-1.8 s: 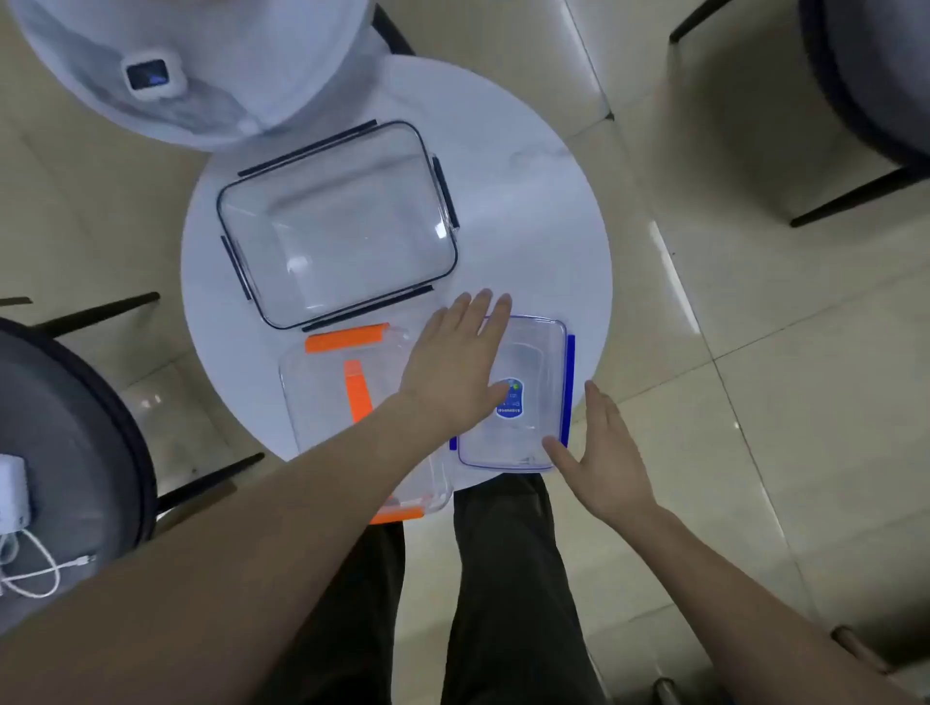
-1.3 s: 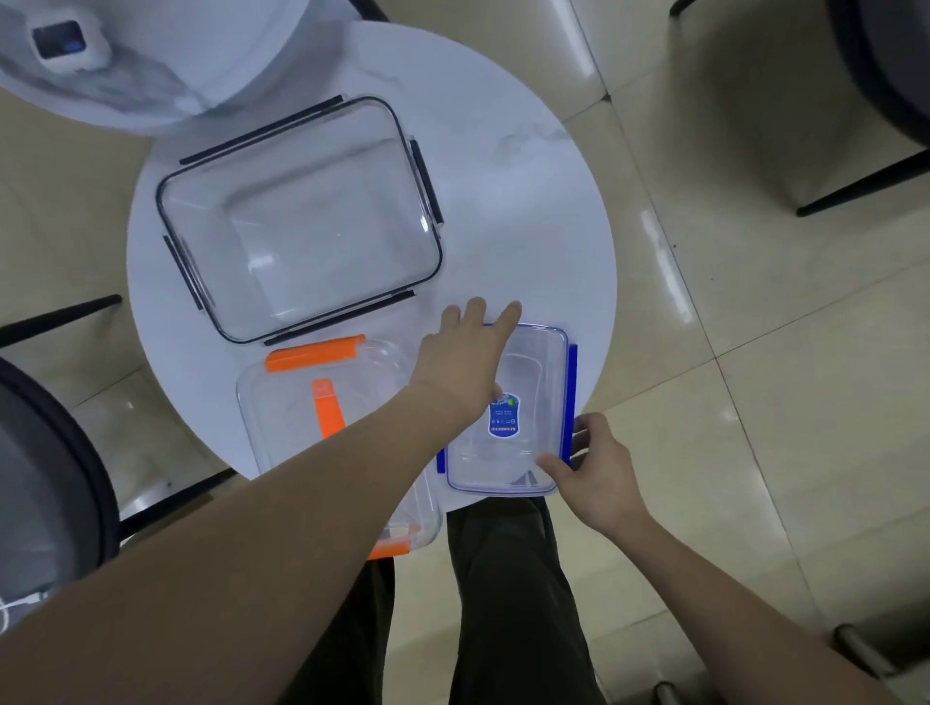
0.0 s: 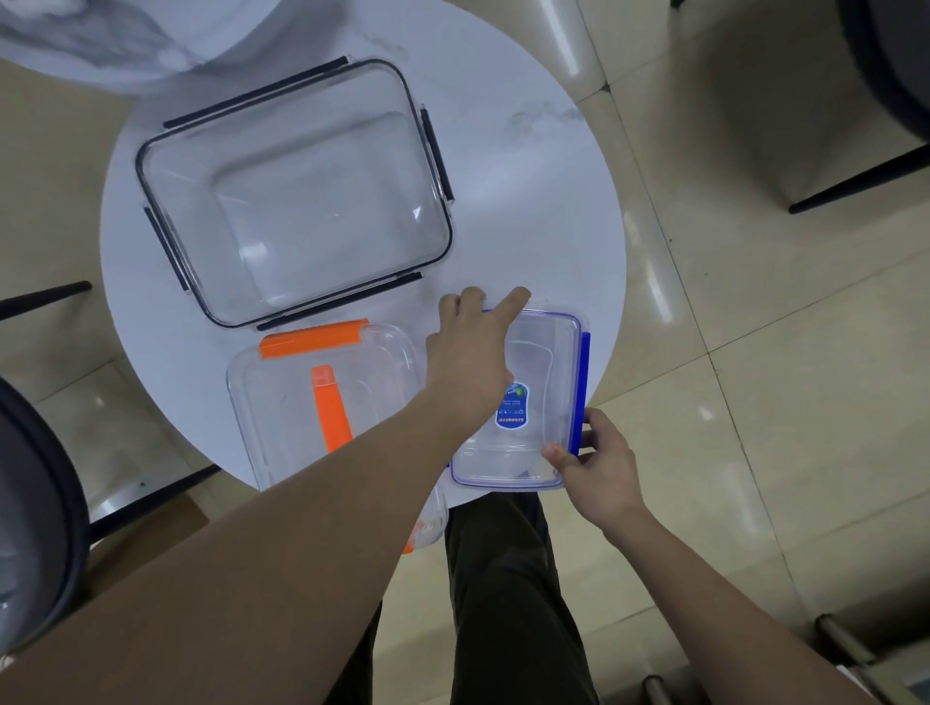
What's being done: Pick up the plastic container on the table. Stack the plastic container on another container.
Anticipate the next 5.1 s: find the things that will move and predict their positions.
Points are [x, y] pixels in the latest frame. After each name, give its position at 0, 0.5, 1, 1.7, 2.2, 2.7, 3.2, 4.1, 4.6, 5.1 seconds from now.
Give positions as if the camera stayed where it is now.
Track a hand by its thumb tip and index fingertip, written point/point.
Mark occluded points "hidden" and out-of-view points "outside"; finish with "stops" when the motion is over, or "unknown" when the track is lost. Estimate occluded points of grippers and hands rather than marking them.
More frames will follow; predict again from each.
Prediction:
clear container with blue clips: [519, 398] [567, 381] [653, 344] [443, 405] [289, 475] [270, 500] [281, 507] [288, 502] [281, 503] [279, 504]
left hand: [496, 371]/[517, 291] [562, 346]/[510, 252] [577, 409]/[533, 352] [411, 488]/[380, 391] [247, 513]/[267, 442] [235, 534]/[246, 485] [243, 536]/[258, 483] [232, 520]/[244, 474] [222, 524]/[243, 473] [229, 518]/[235, 470]
right hand: [541, 439]/[565, 416] [591, 435]/[610, 408] [675, 451]/[677, 417] [496, 438]/[533, 350] [373, 494]/[382, 434] [341, 513]/[362, 454] [349, 515]/[378, 456] [366, 498]/[391, 461] [363, 502]/[389, 466] [362, 507]/[387, 475]

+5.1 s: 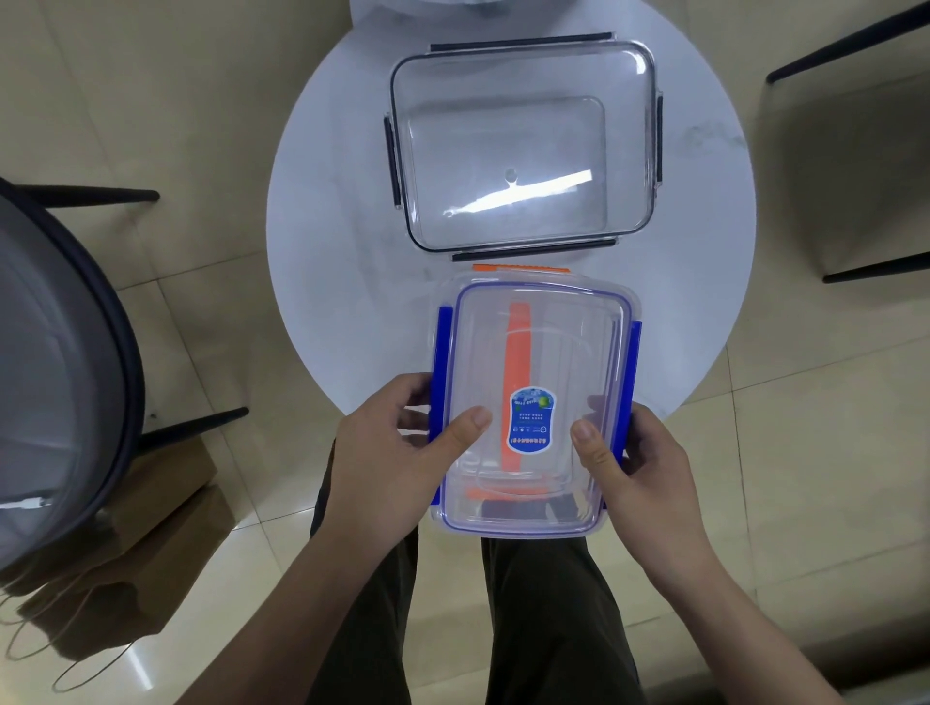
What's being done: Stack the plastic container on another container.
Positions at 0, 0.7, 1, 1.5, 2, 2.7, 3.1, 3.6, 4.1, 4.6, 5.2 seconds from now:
clear container with blue clips: [535, 408] [535, 408] [535, 407] [534, 408] [533, 408] [534, 409] [533, 412] [535, 412] [534, 411] [536, 413] [588, 411]
clear container with orange handle: [517, 385] [517, 385] [517, 385] [517, 385] [517, 385] [517, 385] [520, 388] [521, 388] [521, 387] [524, 389] [555, 383]
left hand: [480, 414]/[448, 380] [478, 415]/[425, 347] [467, 421]/[428, 342] [462, 420]/[423, 348] [463, 419]/[423, 351] [469, 425]/[439, 362] [482, 437]/[442, 382] [470, 392]/[426, 329] [478, 321]/[440, 260] [473, 327]/[435, 262] [473, 311]/[425, 225]
right hand: [581, 431]/[585, 411] [600, 437]/[603, 383] [595, 442]/[591, 390] [596, 444]/[588, 390] [600, 451]/[590, 394] [600, 450]/[586, 401] [604, 438]/[592, 391] [629, 446]/[600, 403] [582, 535]/[573, 471] [589, 529]/[588, 465] [701, 595]/[638, 458]

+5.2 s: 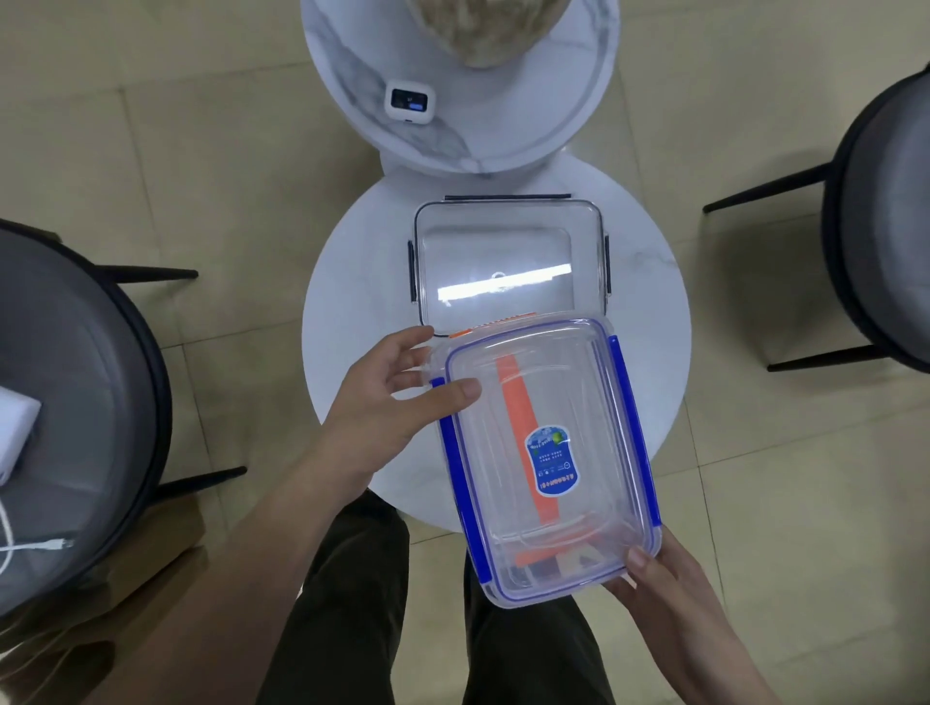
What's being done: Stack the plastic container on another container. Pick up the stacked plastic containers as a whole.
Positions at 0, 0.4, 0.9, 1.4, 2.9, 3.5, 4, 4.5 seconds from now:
clear container with blue clips: [548, 456] [573, 458] [578, 414] [574, 336] [549, 206] stops
clear container with orange handle: [527, 439] [552, 439] [555, 396] [552, 327] [531, 225] [531, 226] [534, 233] [532, 234]
left hand: [472, 384]/[440, 325] [487, 382]/[452, 319] [477, 350]/[441, 292] [461, 310]/[427, 270] [487, 258]/[434, 281] [456, 259]/[427, 284] [456, 258]/[410, 281] [456, 260]/[410, 279]
right hand: [621, 584]/[592, 503] [668, 611]/[618, 503] [681, 533]/[634, 454] [702, 374]/[658, 350] [698, 100]/[620, 155] [659, 228]/[643, 241] [662, 244]/[649, 250] [662, 242]/[647, 251]

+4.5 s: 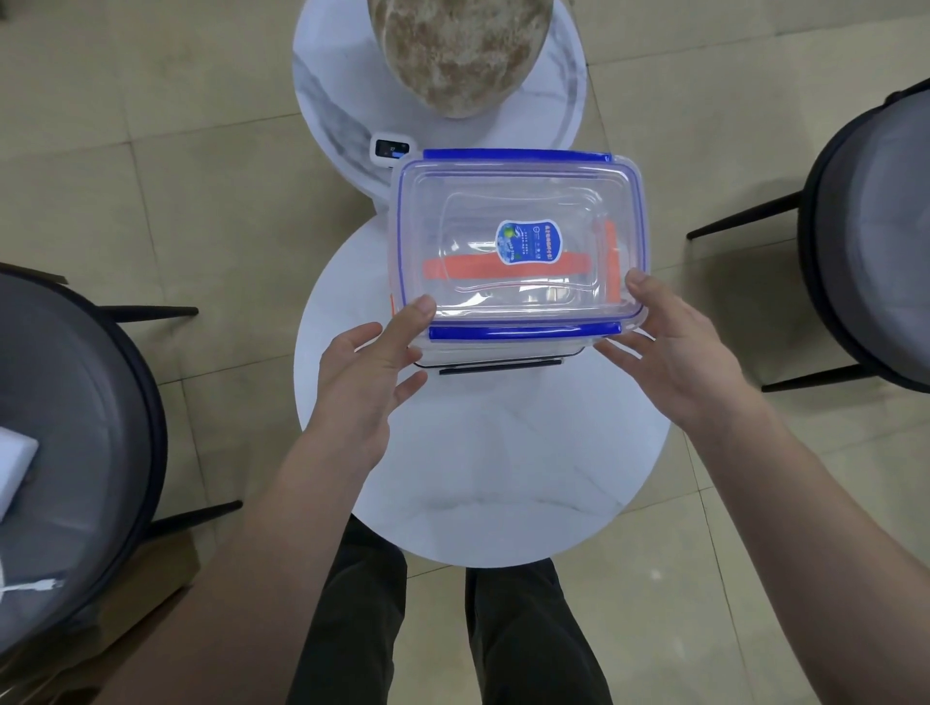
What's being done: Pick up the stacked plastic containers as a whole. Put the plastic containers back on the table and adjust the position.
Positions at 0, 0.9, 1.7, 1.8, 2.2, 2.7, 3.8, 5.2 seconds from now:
clear container with blue clips: [520, 244] [519, 245] [522, 241] [522, 241] [522, 241] [522, 241] [524, 235] [640, 269]
clear container with orange handle: [506, 269] [506, 270] [506, 269] [506, 269] [506, 269] [506, 269] [509, 267] [599, 295]
clear container with black clips: [496, 305] [496, 305] [496, 305] [496, 305] [496, 305] [496, 305] [493, 302] [562, 318]
left hand: [426, 299]/[391, 314] [426, 302]/[393, 318] [413, 300]/[402, 327] [377, 306]/[390, 336] [376, 344]/[385, 369] [431, 364]/[415, 371] [433, 356]/[412, 365] [484, 332]/[460, 339]
right hand: [624, 275]/[614, 283] [625, 270]/[617, 282] [674, 264]/[620, 284] [675, 278]/[629, 297] [619, 327]/[607, 336] [575, 351]/[589, 349] [560, 342]/[569, 349] [592, 393]/[590, 404]

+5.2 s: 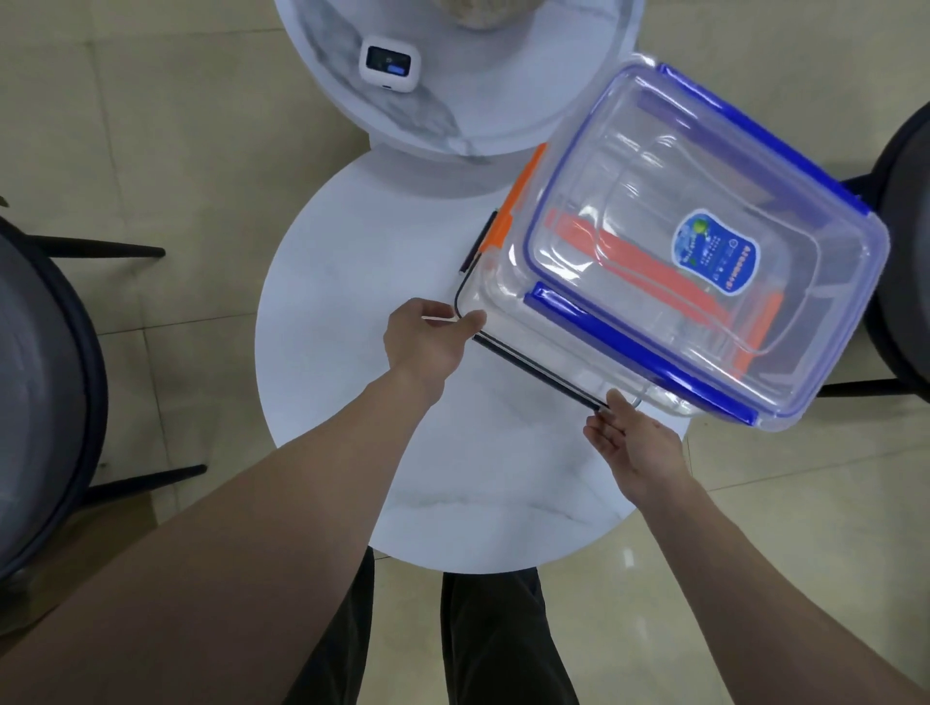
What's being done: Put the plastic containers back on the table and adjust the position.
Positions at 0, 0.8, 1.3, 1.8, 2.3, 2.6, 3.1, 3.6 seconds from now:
clear container with blue clips: [703, 247] [735, 317] [749, 308] [809, 213] [834, 148] [838, 111] [850, 91] [852, 93]
clear container with orange handle: [636, 276] [660, 333] [670, 320] [717, 247] [738, 191] [742, 159] [752, 145] [752, 147]
clear container with black clips: [581, 301] [596, 345] [605, 333] [645, 266] [667, 216] [670, 192] [679, 179] [682, 182]
left hand: [484, 309]/[454, 314] [495, 301]/[481, 313] [523, 315]/[492, 312] [558, 270]/[523, 269] [574, 242]/[538, 244] [579, 227]/[540, 230] [584, 215]/[546, 219] [587, 214]/[549, 216]
right hand: [606, 394]/[600, 405] [572, 437]/[570, 440] [581, 428]/[591, 435] [621, 385]/[632, 395] [642, 352]/[664, 362] [652, 328]/[677, 335] [657, 318]/[680, 322] [656, 319]/[669, 330]

